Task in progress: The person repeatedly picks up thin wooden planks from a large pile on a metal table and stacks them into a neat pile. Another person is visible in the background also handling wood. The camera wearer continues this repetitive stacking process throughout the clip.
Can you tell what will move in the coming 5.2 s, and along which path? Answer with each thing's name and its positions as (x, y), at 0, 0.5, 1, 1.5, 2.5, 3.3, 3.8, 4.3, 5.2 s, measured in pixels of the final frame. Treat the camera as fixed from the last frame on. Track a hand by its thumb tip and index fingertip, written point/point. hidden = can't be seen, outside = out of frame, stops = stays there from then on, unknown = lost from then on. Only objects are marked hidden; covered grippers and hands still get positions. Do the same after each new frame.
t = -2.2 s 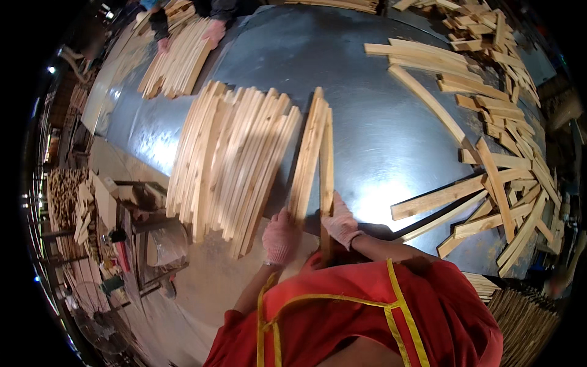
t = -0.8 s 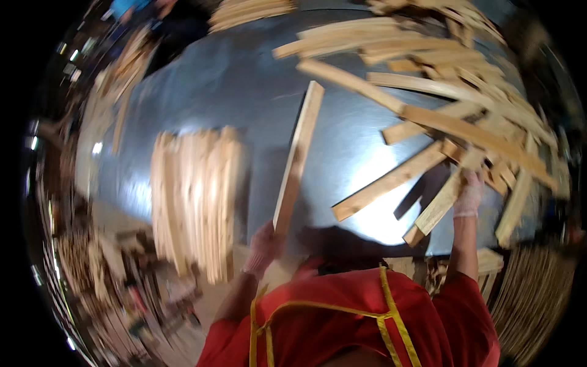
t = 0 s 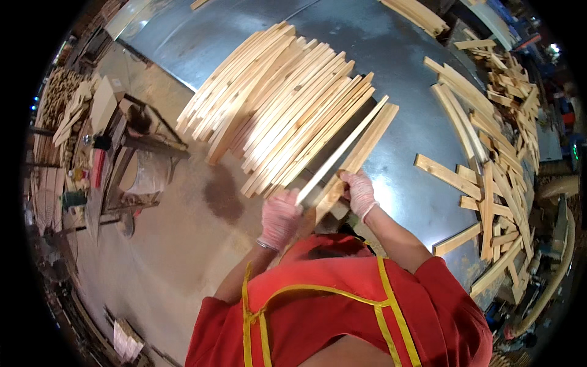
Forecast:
thin pale wooden plank: (342, 151) (332, 127) (343, 111) (334, 106) hidden hidden hidden hidden hidden
flat yellowish wooden plank: (360, 156) (468, 76) hidden hidden hidden hidden hidden hidden hidden
neat stack of wooden planks: (273, 110) (273, 110) (275, 102) (268, 102) (223, 57) stops
light wooden plank: hidden hidden (446, 133) (446, 133) (315, 60) (336, 59) (331, 58) (307, 5) outside
long light wooden plank: hidden hidden hidden hidden (469, 99) (450, 88) (323, 18) outside outside
left hand: (299, 208)/(296, 193) (289, 200)/(282, 176) (256, 153)/(245, 128) (233, 134)/(227, 132) (288, 91)/(294, 92) (290, 111)/(285, 103) (317, 79)/(318, 76) (217, 30)/(210, 22) (216, 34)/(212, 27)
right hand: (341, 173)/(343, 170) (466, 101)/(460, 101) (316, 140)/(332, 129) (307, 140)/(317, 136) (273, 112)/(270, 109) (427, 138)/(440, 131) (316, 65)/(327, 61) (305, 9)/outside outside

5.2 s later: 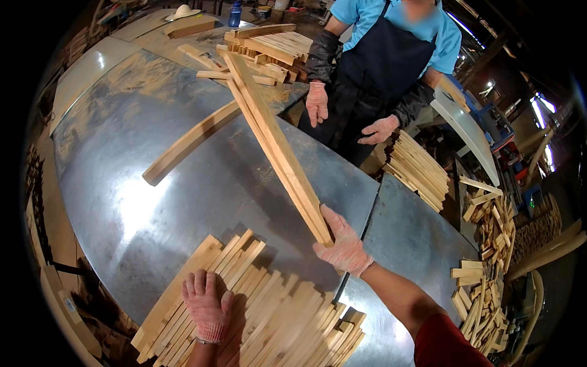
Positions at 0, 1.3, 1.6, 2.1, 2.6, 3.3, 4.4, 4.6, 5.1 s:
light wooden plank: (273, 161) (464, 232) (350, 237) (383, 251) (336, 253) (357, 292) (308, 274) (319, 268) (313, 270)
long light wooden plank: (280, 151) (478, 223) (363, 228) (404, 248) (351, 253) (380, 308) (326, 293) (335, 285) (331, 286)
left hand: (228, 295)/(212, 274) (227, 292)/(212, 274) (226, 294)/(210, 274) (175, 288)/(168, 286) (187, 293)/(174, 288) (200, 304)/(176, 289) (323, 330)/(332, 316) (337, 325)/(342, 316) (332, 327)/(340, 323)
right hand: (315, 245)/(323, 205) (427, 269)/(454, 255) (360, 304)/(373, 277) (383, 320)/(401, 290) (356, 345)/(371, 310) (360, 358)/(366, 332) (333, 327)/(326, 310) (332, 348)/(329, 327) (325, 349)/(325, 328)

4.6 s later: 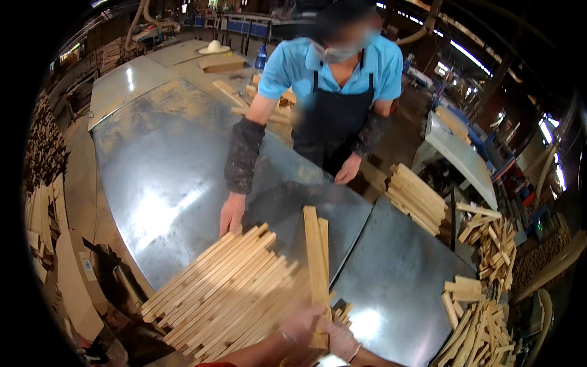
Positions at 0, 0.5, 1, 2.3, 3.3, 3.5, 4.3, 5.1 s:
light wooden plank: (316, 271) (312, 273) (312, 273) (321, 282) (382, 328) (375, 339) hidden hidden
long light wooden plank: (324, 271) (320, 272) (320, 273) (325, 280) (380, 323) (372, 335) hidden hidden
left hand: (324, 308)/(330, 303) (319, 308)/(327, 308) (319, 311)/(322, 302) (316, 324)/(317, 304) outside/(343, 359) outside/(349, 363) outside outside
right hand: (317, 324)/(317, 309) (312, 328)/(314, 312) (311, 324)/(313, 312) (318, 336)/(312, 332) (350, 362)/(347, 352) outside/(356, 359) unknown

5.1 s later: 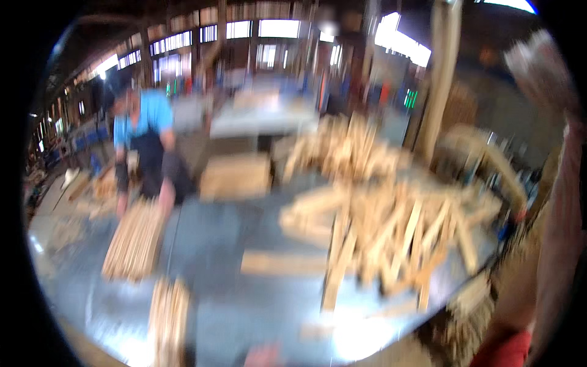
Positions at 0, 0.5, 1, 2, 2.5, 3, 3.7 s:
knotty wooden plank: (358, 321) (358, 321) (180, 342) (111, 336) (89, 318) hidden hidden
long pale wooden plank: (286, 263) (286, 232) (289, 215) (213, 312) (188, 313) (183, 316) (183, 316)
wide tan wooden plank: hidden hidden hidden hidden hidden (96, 212) (111, 230)
left hand: (292, 326)/(284, 307) (330, 301)/(327, 296) (259, 342)/(253, 335) (163, 333)/(164, 340) (171, 337)/(172, 343) (140, 298)/(136, 295) (111, 284)/(119, 293)
right hand: (436, 129)/outside (327, 251)/(322, 227) (311, 260)/(306, 262) (215, 333)/(221, 326) (199, 349)/(207, 346) (222, 277)/(220, 260) (220, 281)/(219, 265)

